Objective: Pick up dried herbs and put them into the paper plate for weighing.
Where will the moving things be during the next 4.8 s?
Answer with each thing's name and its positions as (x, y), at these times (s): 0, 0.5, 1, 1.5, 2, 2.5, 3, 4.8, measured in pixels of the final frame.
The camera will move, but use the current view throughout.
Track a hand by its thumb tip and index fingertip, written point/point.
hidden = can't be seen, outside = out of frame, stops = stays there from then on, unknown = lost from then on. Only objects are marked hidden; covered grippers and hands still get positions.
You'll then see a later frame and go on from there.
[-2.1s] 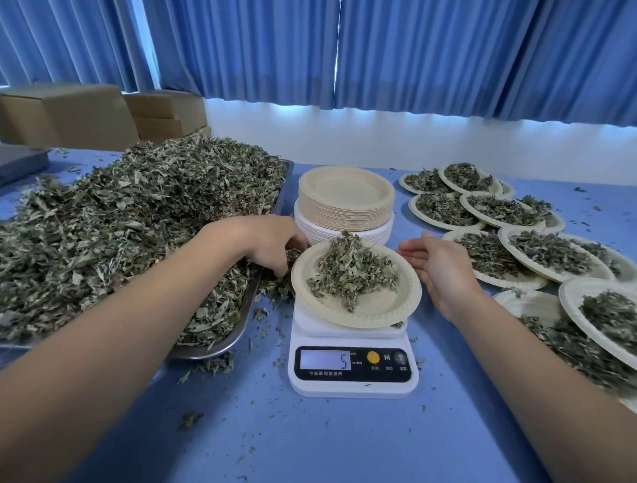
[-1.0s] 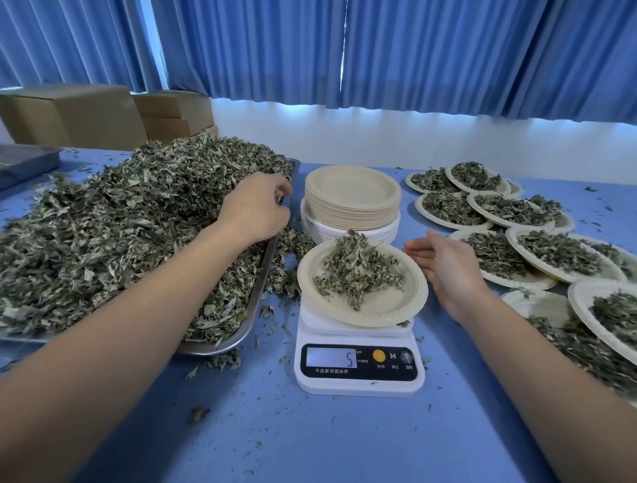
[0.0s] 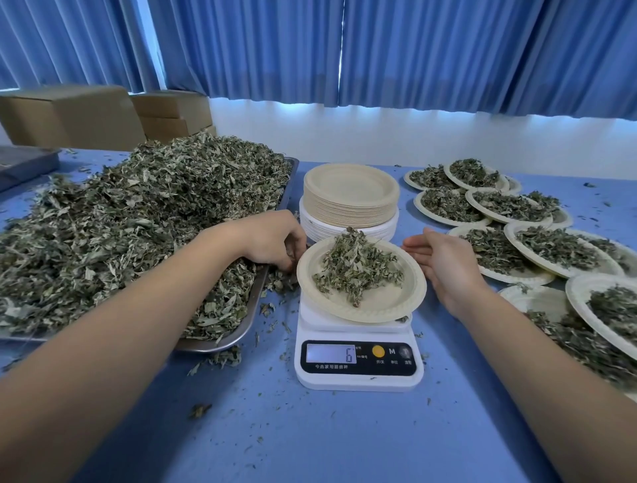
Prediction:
beige paper plate: (361, 280) (361, 280) (361, 280) (361, 280) (361, 280) (361, 280) (361, 280) (579, 168)
pinch of dried herbs: (292, 261) (326, 214) (334, 248) hidden hidden hidden hidden hidden
pinch of dried herbs: hidden hidden hidden hidden (271, 193) (344, 230) (345, 245) hidden
left hand: (285, 269)/(299, 263) (329, 211)/(327, 199) (260, 225)/(263, 221) (267, 214)/(264, 201) (269, 191)/(267, 191) (363, 206)/(357, 212) (273, 195)/(277, 206) (538, 147)/(543, 149)
right hand: (424, 229)/(405, 245) (426, 230)/(406, 246) (425, 230)/(405, 245) (426, 230)/(406, 245) (426, 230)/(406, 245) (426, 231)/(406, 246) (425, 230)/(404, 246) (616, 179)/(624, 182)

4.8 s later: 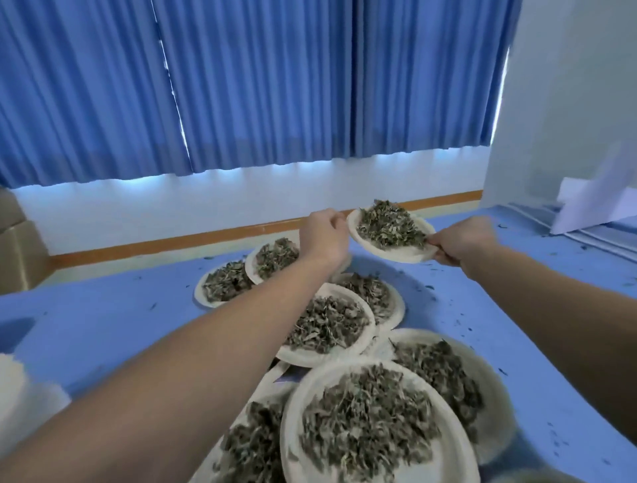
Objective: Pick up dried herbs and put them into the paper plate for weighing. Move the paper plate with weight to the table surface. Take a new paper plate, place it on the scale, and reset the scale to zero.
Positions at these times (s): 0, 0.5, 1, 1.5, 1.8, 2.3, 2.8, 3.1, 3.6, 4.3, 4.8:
beige paper plate: (392, 235) (386, 251) stops
beige paper plate: (5, 383) (5, 383) (5, 383) (5, 383) (5, 383) outside outside outside outside outside outside
left hand: (337, 221)/(346, 220) (358, 258)/(371, 264) (340, 235)/(356, 235) outside outside outside outside outside outside outside outside

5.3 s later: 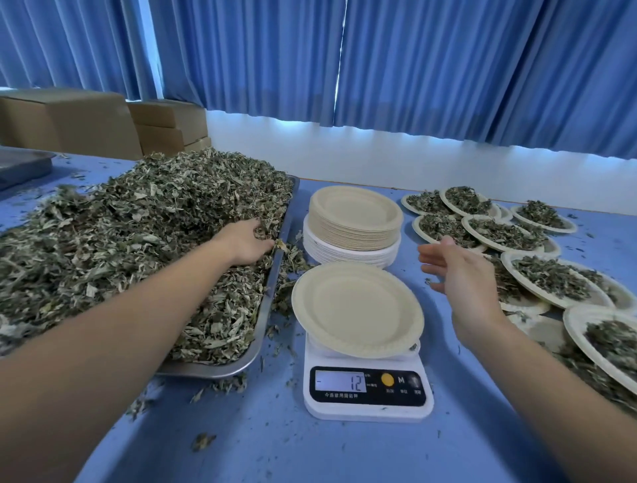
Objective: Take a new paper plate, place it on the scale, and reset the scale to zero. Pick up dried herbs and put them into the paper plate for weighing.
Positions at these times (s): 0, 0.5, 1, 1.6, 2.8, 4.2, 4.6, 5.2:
clump of dried herbs: hidden hidden hidden hidden (245, 189) (369, 298) stops
left hand: (271, 239)/(260, 221) (269, 246)/(270, 241) (259, 287)/(268, 245) (254, 278)/(262, 237) (237, 202)/(244, 171) (253, 261)/(266, 246) (274, 245)/(258, 230) (280, 233)/(266, 209)
right hand: (445, 240)/(419, 250) (441, 246)/(415, 258) (437, 246)/(411, 261) (430, 245)/(405, 265) (427, 246)/(403, 267) (419, 251)/(400, 269) stops

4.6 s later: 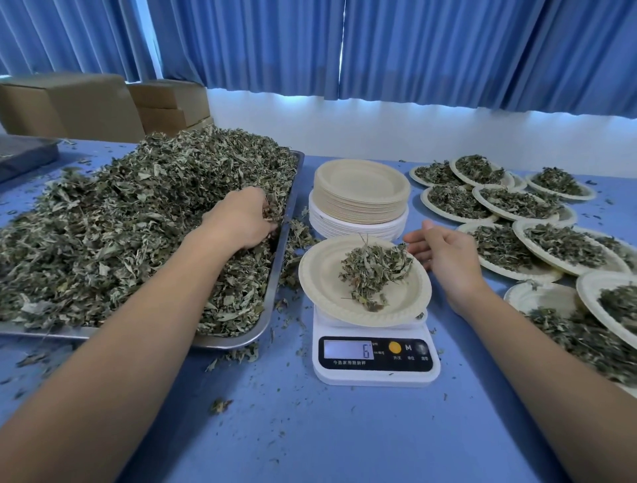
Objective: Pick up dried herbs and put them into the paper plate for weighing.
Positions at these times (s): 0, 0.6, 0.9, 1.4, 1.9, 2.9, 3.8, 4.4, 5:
beige paper plate: (364, 280) (364, 280) (364, 280) (364, 280) (364, 280) (364, 280) (399, 255) (588, 205) (612, 210)
pinch of dried herbs: hidden (272, 199) (317, 190) (336, 270) (336, 270) (336, 270) hidden hidden hidden
left hand: (279, 222)/(263, 208) (284, 209)/(269, 185) (329, 202)/(322, 198) (307, 215)/(302, 213) (252, 245)/(252, 245) (270, 235)/(264, 228) (344, 231)/(341, 235) (539, 179)/(536, 181) (570, 200)/(562, 191)
right hand: (426, 222)/(407, 242) (425, 222)/(405, 243) (425, 222)/(406, 242) (425, 223)/(406, 242) (424, 224)/(405, 242) (422, 223)/(404, 243) (449, 243)/(451, 243) (632, 208)/(631, 210) outside

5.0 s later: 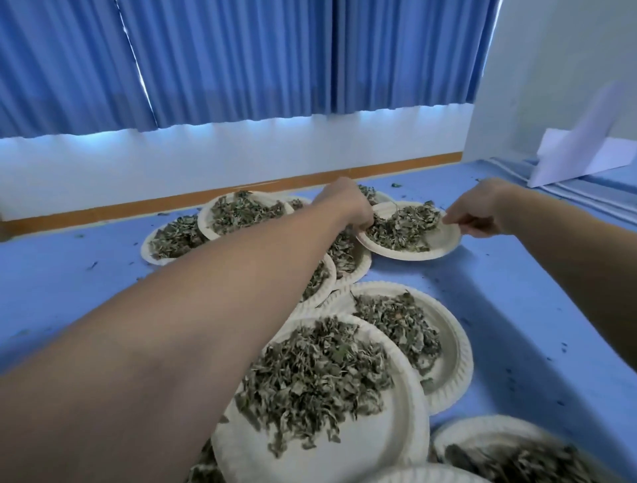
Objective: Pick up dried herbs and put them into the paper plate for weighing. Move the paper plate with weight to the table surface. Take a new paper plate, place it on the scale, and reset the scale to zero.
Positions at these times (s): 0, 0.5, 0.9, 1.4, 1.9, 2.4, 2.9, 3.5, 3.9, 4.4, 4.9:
left hand: (362, 229)/(351, 218) (372, 226)/(357, 215) (320, 205)/(324, 208) outside unknown
right hand: (449, 222)/(455, 221) (451, 228)/(463, 224) (454, 209)/(459, 212) outside outside outside outside outside unknown

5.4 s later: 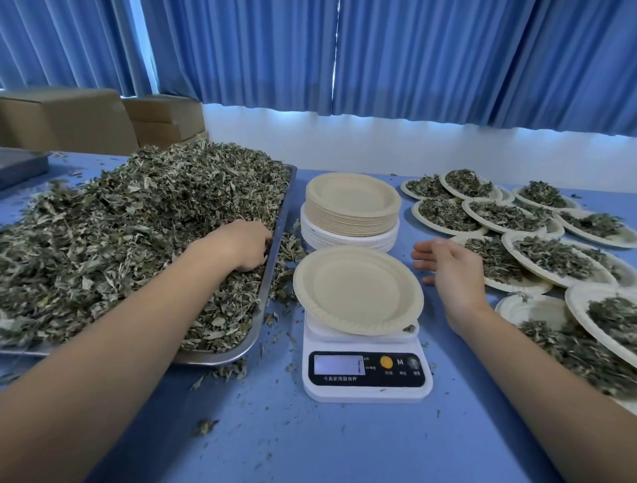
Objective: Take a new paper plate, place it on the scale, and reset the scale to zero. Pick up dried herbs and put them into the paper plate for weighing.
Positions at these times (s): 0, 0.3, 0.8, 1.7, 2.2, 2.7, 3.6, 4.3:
clump of dried herbs: hidden hidden (263, 215) (356, 271) stops
pinch of dried herbs: hidden hidden hidden hidden hidden (263, 221) (267, 197) (348, 290)
left hand: (255, 248)/(270, 232) (246, 242)/(260, 236) (257, 223)/(267, 209) (263, 249)/(256, 241) (251, 249)/(261, 238) (270, 226)/(267, 216) (279, 200)/(284, 194) (264, 259)/(253, 259)
right hand: (439, 241)/(417, 249) (433, 242)/(413, 249) (430, 237)/(410, 249) (421, 240)/(402, 255) (416, 240)/(400, 255) (416, 241)/(398, 256) (421, 239)/(402, 252) (415, 240)/(398, 254)

